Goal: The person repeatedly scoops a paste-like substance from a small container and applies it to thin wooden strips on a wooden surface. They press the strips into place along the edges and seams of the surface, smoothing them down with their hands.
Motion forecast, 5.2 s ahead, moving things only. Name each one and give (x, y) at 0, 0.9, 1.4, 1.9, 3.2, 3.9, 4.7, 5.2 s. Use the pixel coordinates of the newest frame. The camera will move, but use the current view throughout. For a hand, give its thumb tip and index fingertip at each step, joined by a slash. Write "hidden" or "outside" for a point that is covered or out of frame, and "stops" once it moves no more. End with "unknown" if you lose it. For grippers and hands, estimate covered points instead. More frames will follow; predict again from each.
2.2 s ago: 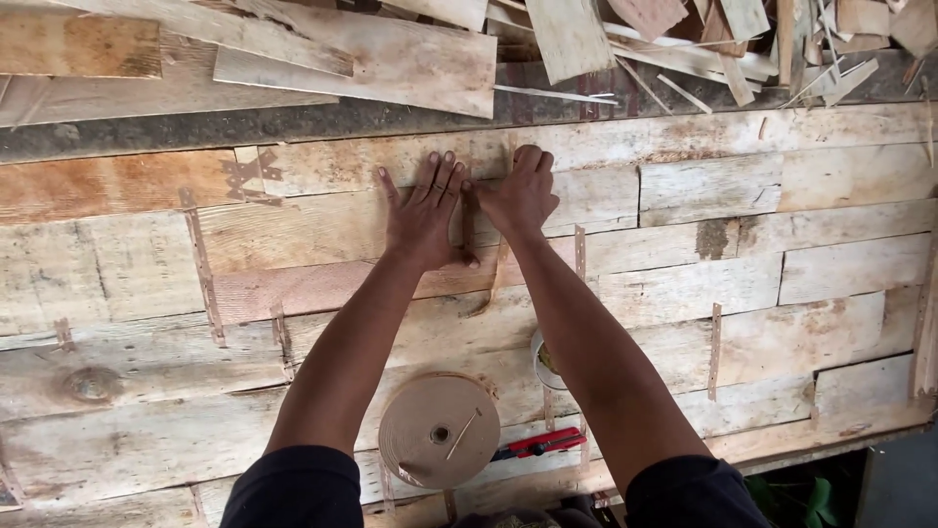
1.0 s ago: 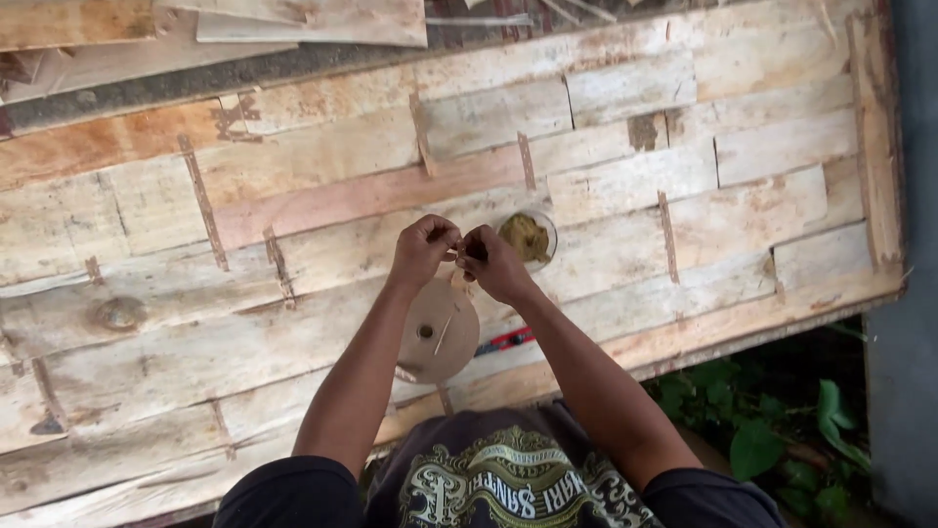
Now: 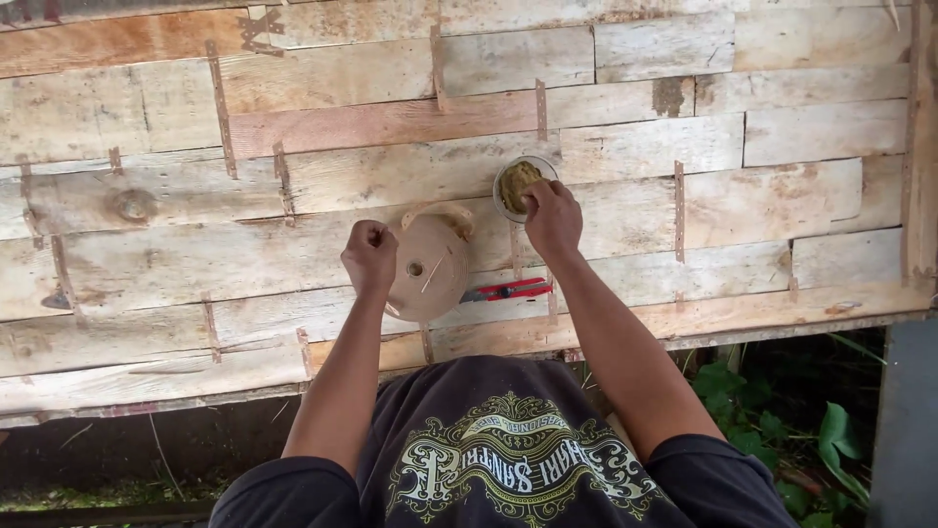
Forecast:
small yellow-brown sponge piece: (528, 198) (467, 124) (460, 116) (439, 107) (472, 121) (400, 58) (530, 175) hidden
left hand: (386, 234)/(384, 233) (442, 112)/(447, 98) (438, 107)/(450, 99) (437, 85)/(440, 83) (450, 137)/(446, 112) (406, 96)/(412, 113) (413, 217)/(415, 216) (373, 274)/(364, 265)
right hand: (526, 194)/(530, 195) (467, 120)/(468, 126) (463, 115)/(458, 119) (443, 109)/(441, 111) (477, 117)/(477, 123) (402, 63)/(404, 62) (531, 168)/(532, 164) (490, 249)/(490, 238)

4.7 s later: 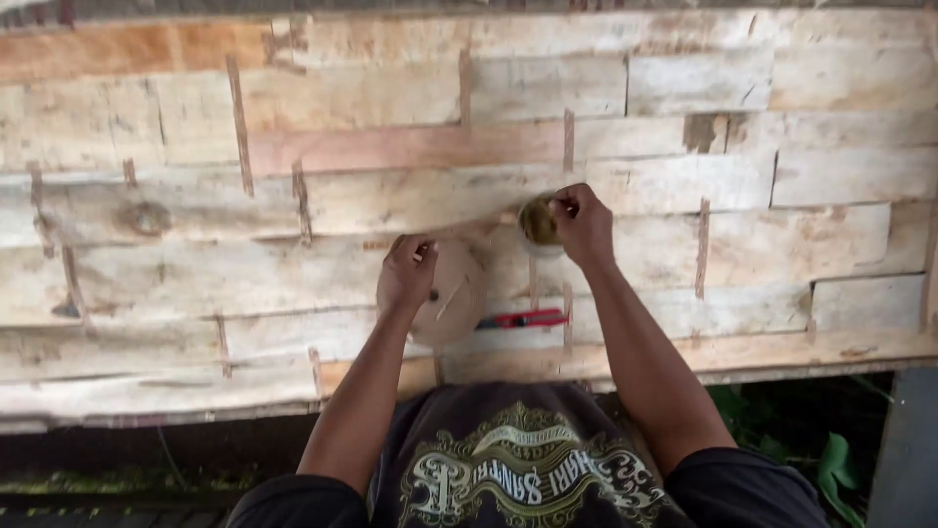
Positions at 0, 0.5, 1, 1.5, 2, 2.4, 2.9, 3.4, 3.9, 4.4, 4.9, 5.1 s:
roll of brown paper tape: (441, 293) (430, 295) (422, 290) stops
long perforated paper tape strip: hidden hidden hidden (516, 276) (569, 285) (557, 255) (560, 258) (566, 265) (607, 288) (559, 228) (537, 222) (542, 223)
left hand: (431, 246)/(432, 244) (387, 301)/(378, 291) (367, 239)/(365, 235) (501, 237)/(502, 242) (534, 215)/(532, 214) (544, 247)/(552, 216) (523, 271)/(554, 232) (523, 263)/(549, 231) (526, 264)/(544, 219) (492, 254)/(488, 215) (521, 264)/(550, 227) (520, 268)/(546, 226)
right hand: (556, 203)/(557, 198) (507, 279)/(508, 268) (501, 286)/(506, 271) (528, 287)/(520, 289) (581, 301)/(580, 306) (572, 270)/(571, 278) (563, 253)/(580, 254) (573, 271)/(586, 266) (635, 306)/(636, 305) (569, 240)/(569, 236) (559, 242)/(572, 233) (561, 246)/(569, 237)

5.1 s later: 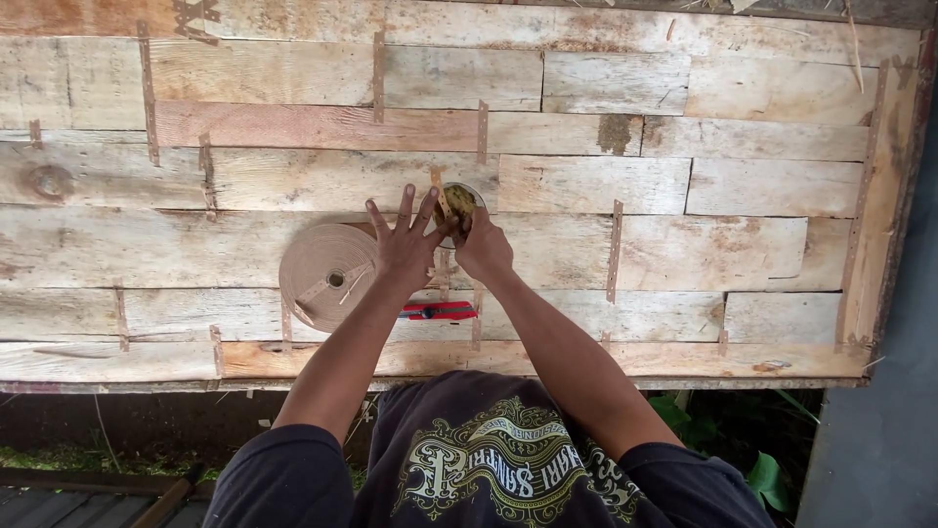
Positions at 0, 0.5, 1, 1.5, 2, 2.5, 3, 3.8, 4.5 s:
long perforated paper tape strip: (446, 213) (529, 201) (554, 174) (550, 120) (541, 121) (532, 122) (533, 128) (536, 158) (536, 163)
left hand: (426, 257)/(453, 216) (469, 178)/(466, 169) (536, 79)/(528, 83) (553, 67)/(548, 70) (554, 40)/(554, 40) (544, 45)/(543, 44) (544, 45)/(541, 44) (595, 71)/(580, 22) (581, 102)/(575, 54)
right hand: (459, 236)/(469, 228) (542, 226)/(550, 207) (564, 183)/(577, 169) (556, 156)/(570, 144) (550, 158)/(560, 152) (542, 149)/(552, 154) (542, 151)/(552, 156) stops

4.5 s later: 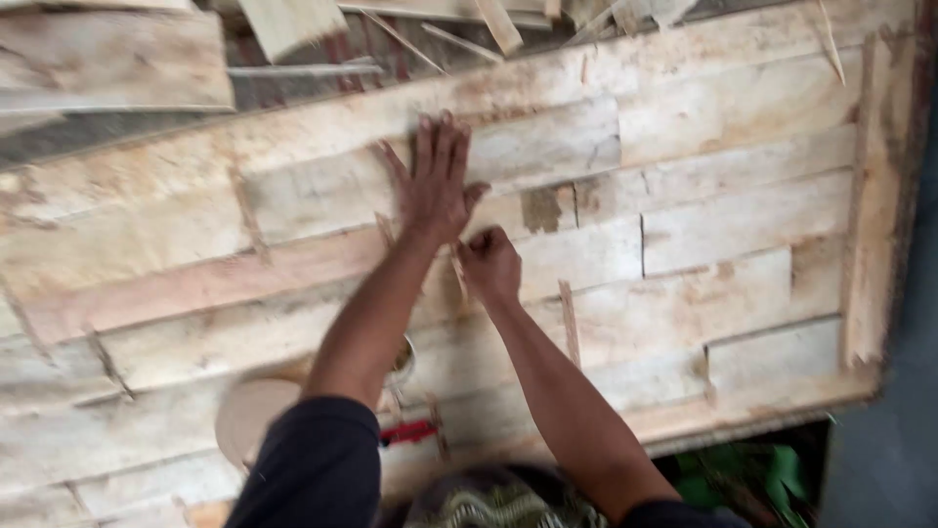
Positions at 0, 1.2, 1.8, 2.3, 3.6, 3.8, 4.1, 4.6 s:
long perforated paper tape strip: (457, 261) (441, 173) stops
torn piece of perforated tape: hidden (507, 308) (490, 308) (487, 406) (357, 419) (360, 380) (366, 399) (372, 395)
left hand: (485, 201)/(465, 147) (454, 220)/(440, 175) (451, 200)/(449, 177) (477, 385)/(472, 389) (299, 423)/(290, 431) (281, 401)/(219, 405) (360, 390)/(263, 359) (371, 366)/(269, 343)
right hand: (462, 260)/(475, 263) (508, 280)/(514, 278) (494, 297)/(502, 291) (481, 390)/(491, 375) (407, 413)/(415, 396) (391, 401)/(406, 388) (382, 399)/(407, 387) (384, 410)/(402, 408)

